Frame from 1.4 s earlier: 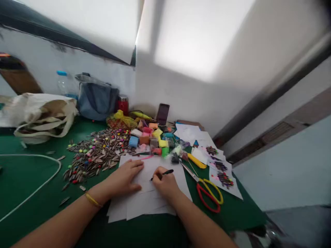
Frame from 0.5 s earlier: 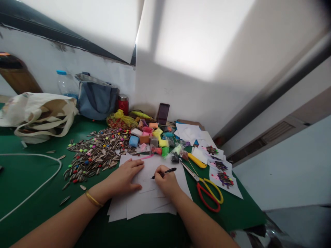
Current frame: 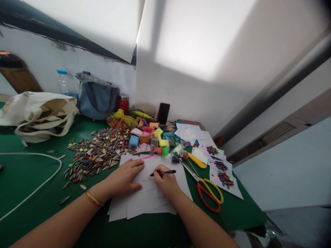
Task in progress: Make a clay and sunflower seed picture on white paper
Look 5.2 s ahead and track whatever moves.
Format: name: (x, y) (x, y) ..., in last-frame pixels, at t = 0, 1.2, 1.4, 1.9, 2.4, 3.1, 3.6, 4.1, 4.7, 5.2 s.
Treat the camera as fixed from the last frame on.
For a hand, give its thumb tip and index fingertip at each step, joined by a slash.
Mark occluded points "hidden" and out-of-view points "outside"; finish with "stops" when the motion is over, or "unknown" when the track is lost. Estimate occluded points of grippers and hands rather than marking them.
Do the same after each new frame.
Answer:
black pen: (163, 173) (163, 172) (163, 172) (163, 172) (164, 172) (163, 172) (162, 172) (167, 169) (173, 172) (167, 176)
right hand: (156, 173)/(154, 175) (156, 172)/(154, 173) (157, 171)/(155, 173) (157, 172)/(154, 173) (158, 173)/(155, 175) (155, 172)/(152, 173) (155, 171)/(153, 172) (161, 168)/(159, 170) (168, 174)/(166, 176) (159, 177)/(156, 177)

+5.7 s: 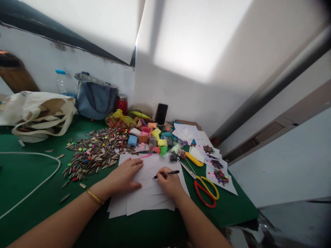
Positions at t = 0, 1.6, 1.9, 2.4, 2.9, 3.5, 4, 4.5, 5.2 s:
black pen: (167, 174) (169, 175) (143, 185) stops
left hand: (140, 186)/(146, 166) (140, 186)/(145, 165) (138, 187)/(144, 165) (135, 188)/(143, 166) (131, 192)/(143, 167) stops
right hand: (159, 174)/(157, 176) (161, 172)/(157, 172) (162, 171)/(152, 162) (156, 117)/(165, 116) (155, 115)/(165, 115) (155, 115)/(165, 116) (161, 118)/(164, 119) stops

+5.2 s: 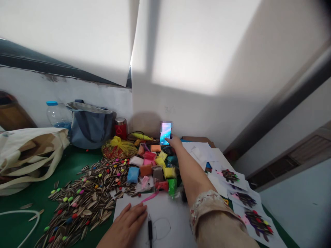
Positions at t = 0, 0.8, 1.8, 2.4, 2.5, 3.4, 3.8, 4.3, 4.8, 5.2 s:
black pen: (151, 233) (151, 233) (151, 233) (154, 234) (156, 235) (176, 216) (174, 216) (172, 216) (184, 207) (178, 212)
right hand: (165, 138)/(169, 138) (173, 135)/(173, 134) (174, 208)/(171, 210) outside outside (166, 233)/(165, 233) (165, 231)/(165, 234) (164, 231)/(163, 232) (174, 218)/(173, 219) (168, 225)/(163, 222)

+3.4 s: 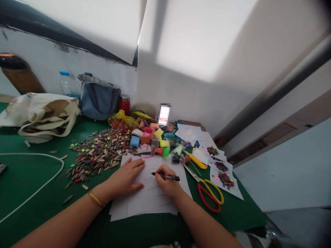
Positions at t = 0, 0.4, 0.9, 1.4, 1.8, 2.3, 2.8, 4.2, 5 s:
black pen: (165, 176) (164, 176) (163, 176) (172, 170) (167, 173) (164, 179) (161, 180) (170, 179) (169, 179)
right hand: (157, 174)/(157, 174) (157, 174)/(156, 176) (156, 174)/(155, 175) (164, 168)/(163, 168) (159, 170)/(156, 169) (156, 177)/(152, 178) (154, 179)/(149, 180) (162, 177)/(159, 179) (162, 177)/(159, 179)

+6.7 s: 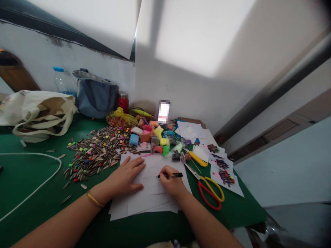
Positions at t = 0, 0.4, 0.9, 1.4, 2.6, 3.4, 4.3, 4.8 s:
right hand: (163, 175)/(160, 176) (166, 172)/(164, 175) (165, 173)/(163, 175) (166, 173)/(164, 176) (167, 171)/(166, 175) (158, 170)/(154, 171) (160, 170)/(156, 171) (161, 171)/(156, 173)

